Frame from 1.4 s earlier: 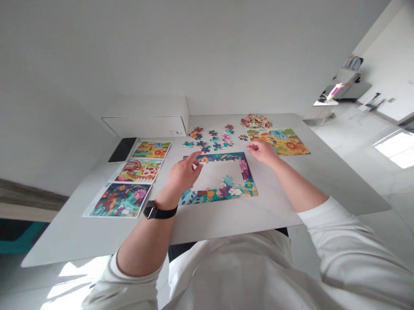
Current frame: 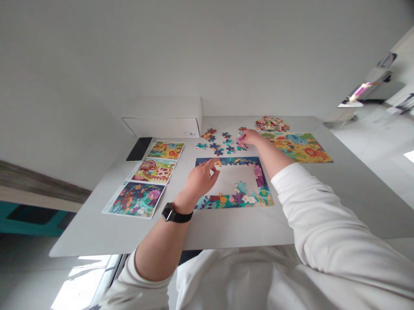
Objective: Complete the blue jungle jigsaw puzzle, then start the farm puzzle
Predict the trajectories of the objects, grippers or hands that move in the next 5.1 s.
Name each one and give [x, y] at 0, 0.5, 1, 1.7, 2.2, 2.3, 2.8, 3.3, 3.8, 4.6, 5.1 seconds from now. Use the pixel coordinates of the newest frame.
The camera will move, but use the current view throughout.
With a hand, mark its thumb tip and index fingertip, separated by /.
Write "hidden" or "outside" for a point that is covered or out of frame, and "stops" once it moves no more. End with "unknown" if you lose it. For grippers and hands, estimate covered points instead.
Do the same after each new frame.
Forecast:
pink-purple flower puzzle piece: [240, 140] [251, 137] [260, 164] [254, 168] [251, 169] stops
left hand: [216, 171]/[219, 160] [218, 172]/[221, 161] [227, 172]/[230, 163] [244, 174]/[248, 160] [243, 174]/[246, 161] [242, 173]/[246, 161] [243, 176]/[247, 170] [246, 178]/[249, 173] [247, 180]/[250, 174] [244, 175]/[247, 170] [210, 154]/[210, 157]
right hand: [241, 144]/[240, 142] [249, 140]/[249, 132] [257, 169]/[257, 157] [253, 174]/[251, 162] [253, 173]/[250, 170] [252, 173]/[250, 170] [250, 171]/[248, 168] [252, 171]/[247, 168] [261, 167]/[252, 165] [261, 170]/[252, 171] [261, 167]/[255, 168]

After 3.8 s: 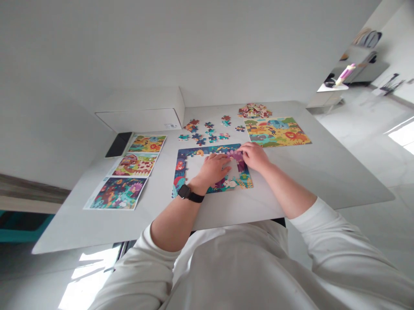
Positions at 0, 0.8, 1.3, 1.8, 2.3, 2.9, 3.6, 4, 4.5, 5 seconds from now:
teal and pink puzzle piece: [224, 136] [224, 136] [224, 136] [224, 136] [224, 136] [224, 136] [240, 149] [233, 157] [231, 158] [230, 163]
left hand: [229, 167]/[232, 161] [224, 162]/[228, 157] [187, 143]/[189, 146] [177, 149]/[178, 138] [183, 153]/[178, 136] [183, 153]/[178, 137] [191, 151]/[192, 141] [228, 164]/[230, 151] [227, 166]/[230, 154] [228, 166]/[230, 158]
right hand: [243, 153]/[234, 153] [243, 156]/[235, 158] [242, 154]/[237, 155] [245, 150]/[240, 148] [240, 140]/[237, 135] [225, 137]/[226, 135] [241, 143]/[245, 141] [235, 153]/[238, 152] [234, 156]/[236, 154] [244, 150]/[241, 149]

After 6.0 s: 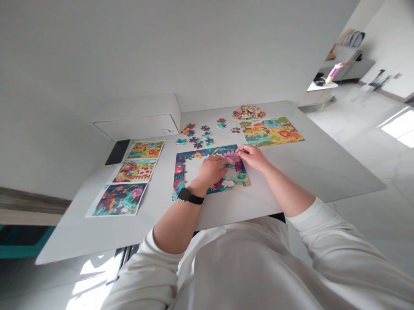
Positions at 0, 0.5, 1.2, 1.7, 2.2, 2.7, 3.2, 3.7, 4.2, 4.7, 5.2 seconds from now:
left hand: [227, 168]/[230, 164] [225, 167]/[227, 162] [224, 167]/[225, 163] [215, 163]/[217, 159] [222, 169]/[221, 163] [180, 153]/[183, 151] [179, 162]/[183, 158] [186, 170]/[186, 163] [187, 170]/[186, 163] [185, 166]/[186, 162] [184, 163]/[186, 160]
right hand: [238, 153]/[235, 154] [238, 158]/[232, 159] [232, 165]/[231, 165] [232, 163]/[230, 163] [233, 163]/[231, 163] [242, 152]/[237, 151] [238, 155]/[234, 154] [233, 161]/[232, 156] [234, 160]/[233, 155] [236, 157]/[234, 154] [236, 146]/[234, 146]

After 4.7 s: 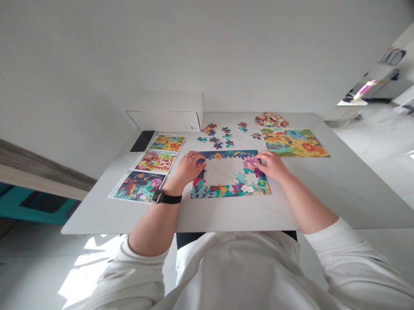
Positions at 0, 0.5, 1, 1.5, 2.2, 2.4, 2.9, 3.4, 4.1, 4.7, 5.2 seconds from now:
teal and dark green puzzle piece: [228, 136] [228, 136] [228, 136] [228, 136] [247, 133] [261, 146] [252, 162] [251, 165] [252, 167] [252, 163] [240, 164]
left hand: [204, 164]/[204, 160] [203, 161]/[206, 158] [203, 161]/[206, 158] [203, 161]/[207, 159] [206, 162]/[209, 159] [209, 162]/[211, 158] [234, 162]/[236, 156] [236, 169]/[238, 164] [235, 170]/[238, 165] [233, 168]/[235, 163] [235, 167]/[235, 161]
right hand: [255, 163]/[252, 160] [257, 152]/[254, 151] [244, 139]/[242, 138] [231, 139]/[229, 136] [247, 136]/[249, 131] [261, 146]/[261, 141] [258, 163]/[253, 154] [257, 163]/[252, 157] [254, 165]/[251, 159] [255, 163]/[256, 149] [242, 165]/[241, 156]

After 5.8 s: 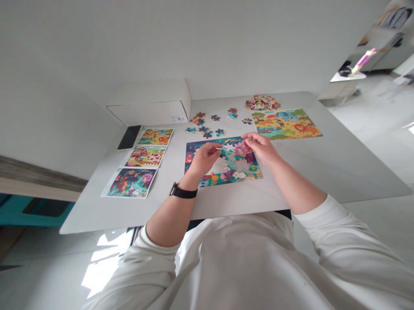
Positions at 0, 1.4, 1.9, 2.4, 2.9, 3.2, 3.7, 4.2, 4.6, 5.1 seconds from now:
teal and dark green puzzle piece: [226, 152] [229, 155] [232, 156] [232, 156] [220, 145] [224, 148] [215, 153] [213, 157] stops
left hand: [221, 153]/[222, 148] [223, 156]/[221, 146] [228, 160]/[225, 150] [225, 162]/[227, 155] [216, 151]/[218, 146] [218, 153]/[222, 145] [208, 157]/[215, 148] [206, 157]/[215, 148] [209, 161]/[214, 151] [207, 160]/[215, 148]
right hand: [244, 140]/[241, 139] [235, 152]/[235, 149] [234, 156]/[234, 153] [236, 151]/[235, 149] [246, 147]/[243, 146] [245, 147]/[242, 146] [244, 148]/[241, 147] stops

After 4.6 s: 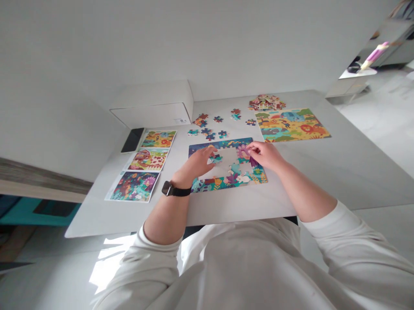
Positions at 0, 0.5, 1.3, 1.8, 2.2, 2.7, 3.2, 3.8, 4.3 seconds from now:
turquoise patterned puzzle piece: [194, 132] [194, 132] [194, 132] [194, 132] [194, 132] [194, 132] [197, 129] [235, 147] [234, 151]
left hand: [212, 164]/[217, 153] [210, 163]/[218, 151] [189, 150]/[192, 148] [193, 153]/[197, 153] [195, 154]/[199, 153] [192, 151]/[196, 146] [193, 150]/[195, 144] [206, 148]/[207, 145] [203, 143]/[203, 144]
right hand: [249, 152]/[245, 150] [248, 153]/[244, 151] [252, 146]/[248, 145] [231, 134]/[227, 132] [214, 135]/[206, 135] [197, 135]/[197, 131] [200, 134]/[201, 128] [240, 146]/[239, 140] [237, 153]/[237, 146]

